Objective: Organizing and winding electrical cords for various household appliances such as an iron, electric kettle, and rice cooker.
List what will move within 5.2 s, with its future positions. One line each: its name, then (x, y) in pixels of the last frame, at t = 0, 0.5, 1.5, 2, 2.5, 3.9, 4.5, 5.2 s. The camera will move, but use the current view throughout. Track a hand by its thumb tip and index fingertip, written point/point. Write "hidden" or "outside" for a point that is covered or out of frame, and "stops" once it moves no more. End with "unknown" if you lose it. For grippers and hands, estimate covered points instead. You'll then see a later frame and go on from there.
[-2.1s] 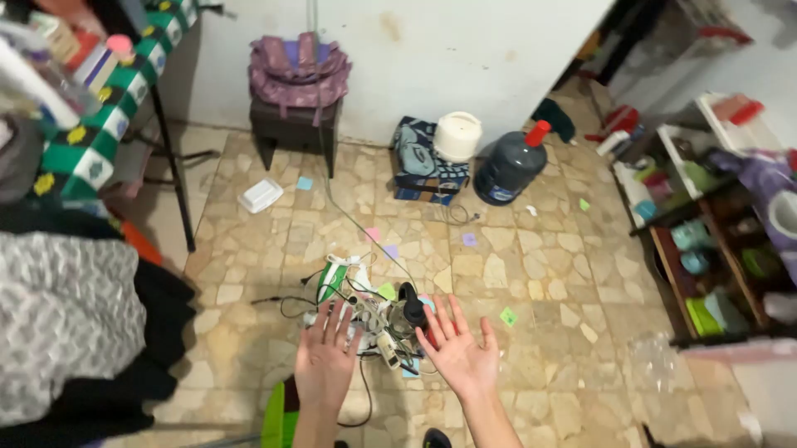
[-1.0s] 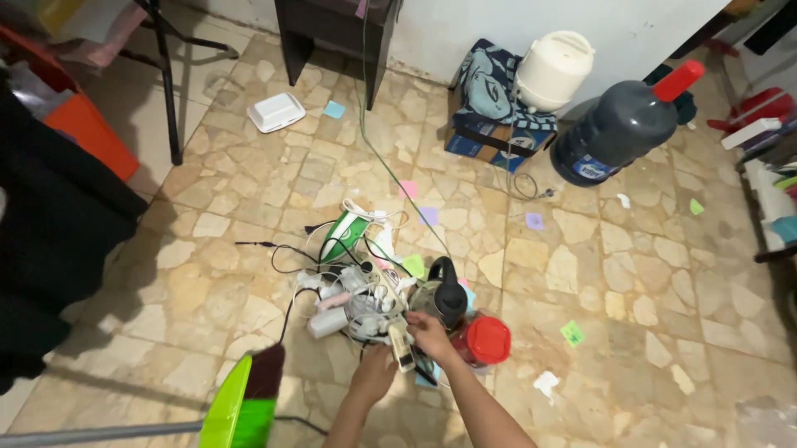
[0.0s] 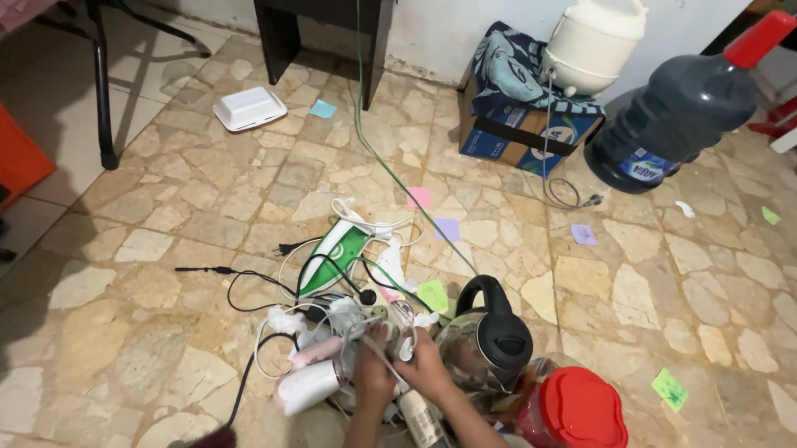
white and pink hair dryer: (309, 380) (309, 380) (310, 394) (258, 310) outside hidden hidden hidden
left hand: (390, 354)/(384, 326) (398, 352)/(374, 318) (297, 425)/(277, 380) (205, 317)/(169, 307) unknown
right hand: (398, 360)/(404, 336) (398, 342)/(392, 316) (377, 343)/(385, 323) (345, 263)/(361, 235) unknown

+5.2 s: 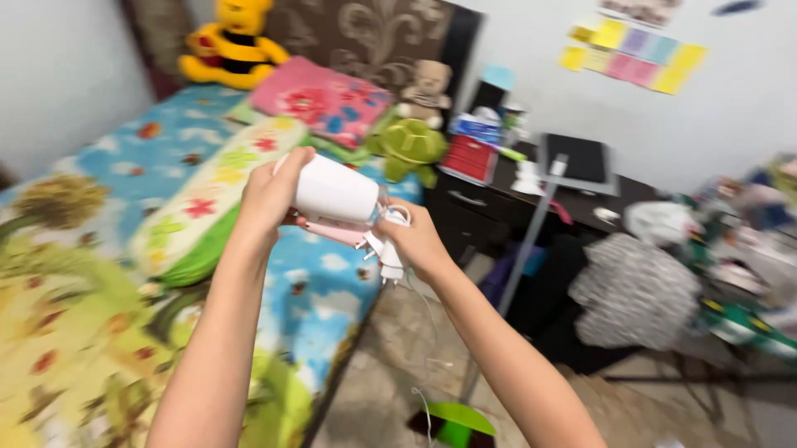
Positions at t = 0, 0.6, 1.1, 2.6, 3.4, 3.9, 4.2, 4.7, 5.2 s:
white and pink hair dryer: (336, 199) (159, 297) (225, 378) hidden hidden hidden hidden hidden hidden
left hand: (307, 153)/(315, 178) (101, 290)/(127, 295) (191, 384)/(226, 369) (495, 428)/(515, 438) outside outside outside outside outside
right hand: (377, 229)/(369, 210) (204, 278)/(200, 261) (268, 342)/(262, 347) outside outside outside outside outside outside

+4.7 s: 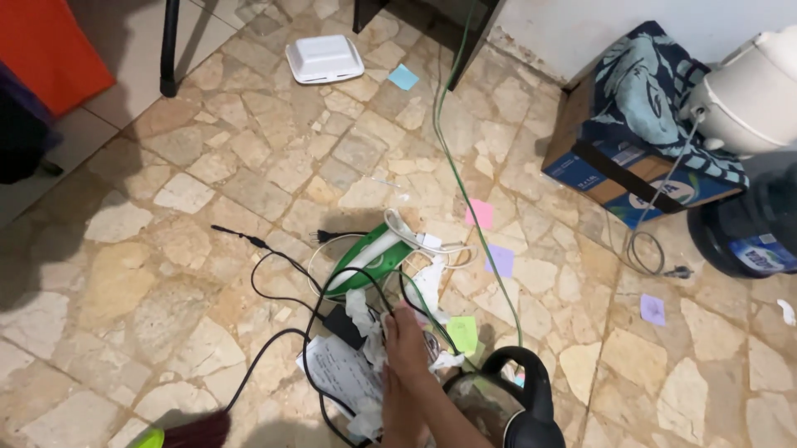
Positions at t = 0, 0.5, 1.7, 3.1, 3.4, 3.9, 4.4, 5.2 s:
green and white iron: (370, 259) (366, 266) (339, 241) (234, 257) (242, 239) (79, 111) hidden hidden
cream four-socket power strip: (400, 340) (401, 338) outside stops
left hand: (436, 397)/(420, 363) (424, 387)/(416, 356) (345, 247)/(333, 246) (244, 267)/(231, 271) (258, 273)/(235, 277) unknown
right hand: (389, 317)/(390, 314) (398, 261)/(409, 231) (410, 260)/(401, 250) (394, 278)/(400, 268) (354, 326)/(341, 268) (322, 426)/(331, 309) outside/(241, 430) unknown

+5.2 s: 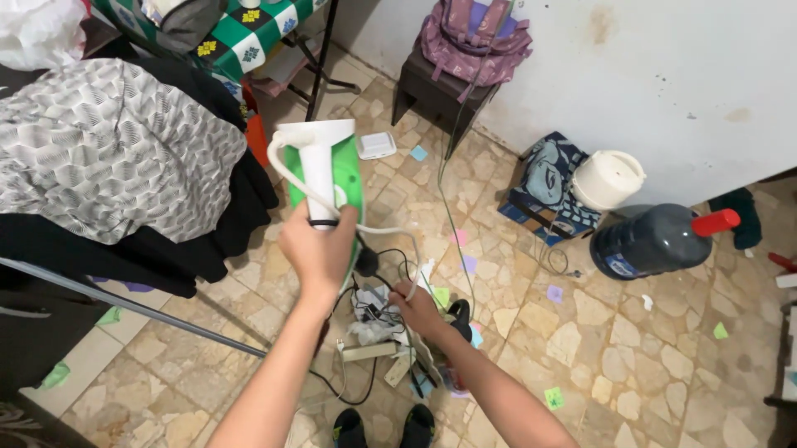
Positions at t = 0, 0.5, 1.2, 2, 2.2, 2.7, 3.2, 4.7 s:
green and white iron: (321, 180) (324, 232) (373, 237) (462, 229) (473, 222) (455, 228) (420, 228) outside
left hand: (347, 206)/(335, 207) (349, 239)/(334, 242) (395, 244)/(386, 249) (473, 282)/(472, 274) (503, 312)/(491, 296) (497, 331)/(496, 296) (478, 327)/(473, 285) (72, 213)/outside
right hand: (390, 296)/(395, 299) (432, 296)/(433, 304) (486, 296)/(493, 320) (562, 302)/(568, 319) (561, 272)/(558, 283) (486, 241)/(485, 253) (462, 226)/(457, 227) (355, 301)/(360, 308)

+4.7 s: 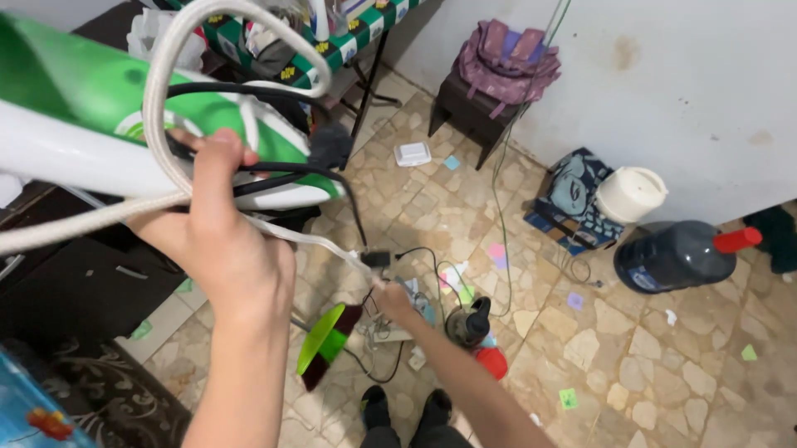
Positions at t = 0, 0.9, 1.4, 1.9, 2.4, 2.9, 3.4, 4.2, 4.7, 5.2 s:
green and white iron: (143, 124) (322, 204) (338, 209) (319, 190) (219, 94) (94, 13) (117, 309) hidden hidden outside
white charger with cable: hidden hidden hidden hidden hidden hidden (339, 317) hidden outside outside
black adapter with thin cable: (375, 259) hidden hidden hidden hidden hidden (331, 276) hidden outside outside
left hand: (223, 140)/(187, 133) (381, 246)/(378, 240) (372, 250)/(371, 228) (372, 234)/(366, 226) (329, 167)/(303, 147) outside (200, 299)/(187, 309) unknown
right hand: (374, 287)/(378, 295) (394, 178)/(396, 174) (360, 185)/(359, 186) (363, 184)/(350, 192) (402, 303)/(406, 257) (380, 301)/(379, 301) (353, 253)/(372, 263) unknown

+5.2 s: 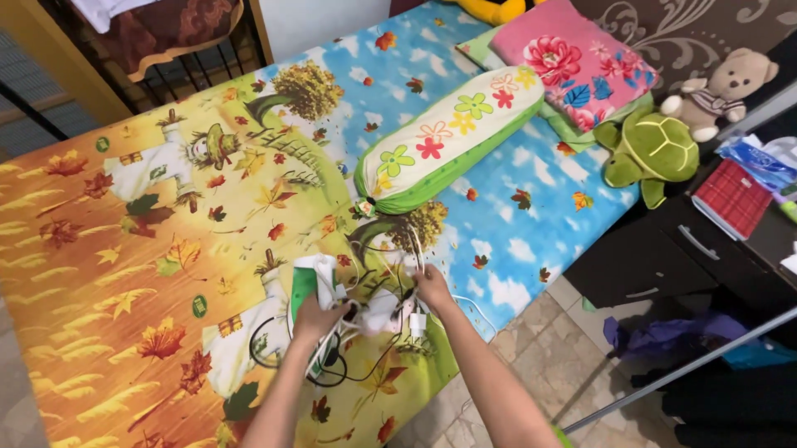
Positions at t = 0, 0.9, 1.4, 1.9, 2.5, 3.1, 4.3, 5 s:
green and white iron: (315, 305) (297, 344) (297, 344) hidden hidden hidden hidden hidden
white charger with cable: (416, 280) (399, 293) (399, 293) hidden hidden hidden hidden hidden
left hand: (348, 307)/(335, 297) (355, 326)/(350, 315) (547, 406)/(578, 416) outside outside outside outside outside
right hand: (417, 270)/(413, 272) (468, 353)/(451, 337) outside outside outside outside outside outside

